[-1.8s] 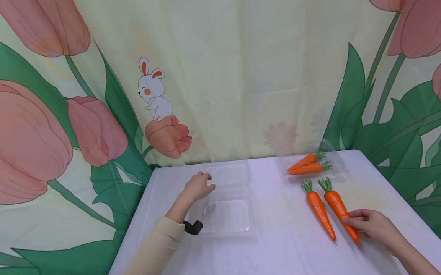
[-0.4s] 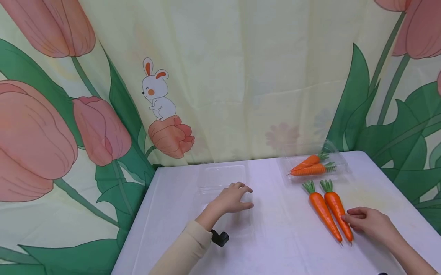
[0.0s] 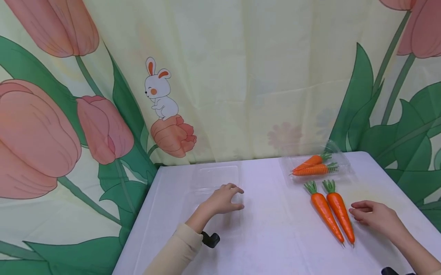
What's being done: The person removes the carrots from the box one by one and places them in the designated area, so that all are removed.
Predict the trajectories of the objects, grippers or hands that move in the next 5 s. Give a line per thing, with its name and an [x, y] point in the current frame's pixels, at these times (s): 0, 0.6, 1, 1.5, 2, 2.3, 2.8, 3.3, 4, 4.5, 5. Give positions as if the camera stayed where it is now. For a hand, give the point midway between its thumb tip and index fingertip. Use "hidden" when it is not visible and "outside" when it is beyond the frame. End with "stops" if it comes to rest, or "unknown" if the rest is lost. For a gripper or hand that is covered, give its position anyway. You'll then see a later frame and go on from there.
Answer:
empty clear plastic clamshell box: [214, 202] [199, 203] [190, 203] [182, 202] [174, 202] stops
clear plastic clamshell carrot box: [317, 167] [317, 167] [317, 167] [317, 167] [312, 166] [306, 166] [291, 167] [279, 170] [262, 171] [258, 173] [258, 175]
left hand: [246, 202] [230, 203] [221, 203] [211, 203] [200, 204] [203, 201] [231, 194] [250, 187] [239, 182] [236, 185] [236, 188]
right hand: [355, 211] [374, 184] [366, 173] [361, 170] [354, 172] [345, 171] [328, 170] [314, 172] [294, 176] [290, 179] [290, 180]

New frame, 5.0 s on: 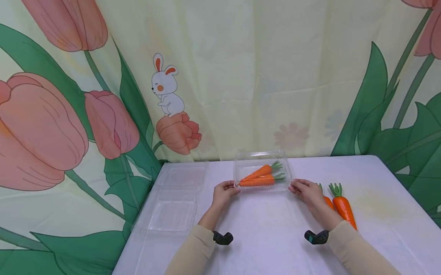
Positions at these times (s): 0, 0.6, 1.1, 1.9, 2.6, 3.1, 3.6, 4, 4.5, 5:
left hand: [240, 187] [241, 188] [241, 188] [240, 187] [235, 185] [236, 185] [236, 184] [235, 180] [236, 180] [237, 184]
right hand: [296, 182] [296, 180] [296, 182] [297, 176] [297, 177] [296, 169] [296, 155] [295, 149] [294, 151] [294, 155]

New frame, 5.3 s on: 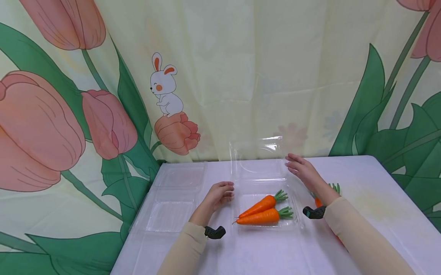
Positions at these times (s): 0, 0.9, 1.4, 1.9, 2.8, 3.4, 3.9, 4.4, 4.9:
orange toy carrot: [264, 218] [264, 218] [264, 218] [264, 218] [262, 221] [262, 221] [263, 218] [268, 211] [280, 202]
right hand: [292, 158] [291, 169] [295, 167] [287, 177] [264, 223] [264, 224] [263, 223] [267, 215] [279, 198]

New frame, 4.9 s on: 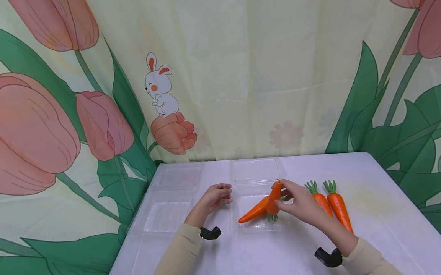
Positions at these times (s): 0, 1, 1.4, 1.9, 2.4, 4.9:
orange toy carrot: [274, 200] [300, 207] [297, 212] [294, 216] [303, 204] hidden
right hand: [276, 196] [314, 207] [315, 213] [314, 225] [321, 217] unknown

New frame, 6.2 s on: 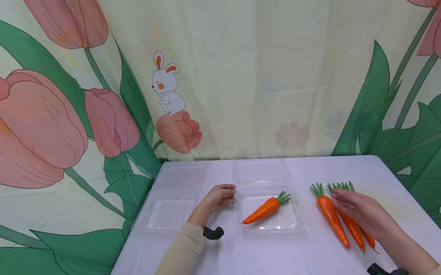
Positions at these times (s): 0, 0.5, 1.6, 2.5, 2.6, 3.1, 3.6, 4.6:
orange toy carrot: [266, 209] [266, 209] [264, 205] [263, 203] [264, 202] [268, 198] [275, 195] hidden
right hand: [339, 193] [295, 197] [273, 202] [275, 199] [275, 198] [279, 191] [285, 186] unknown

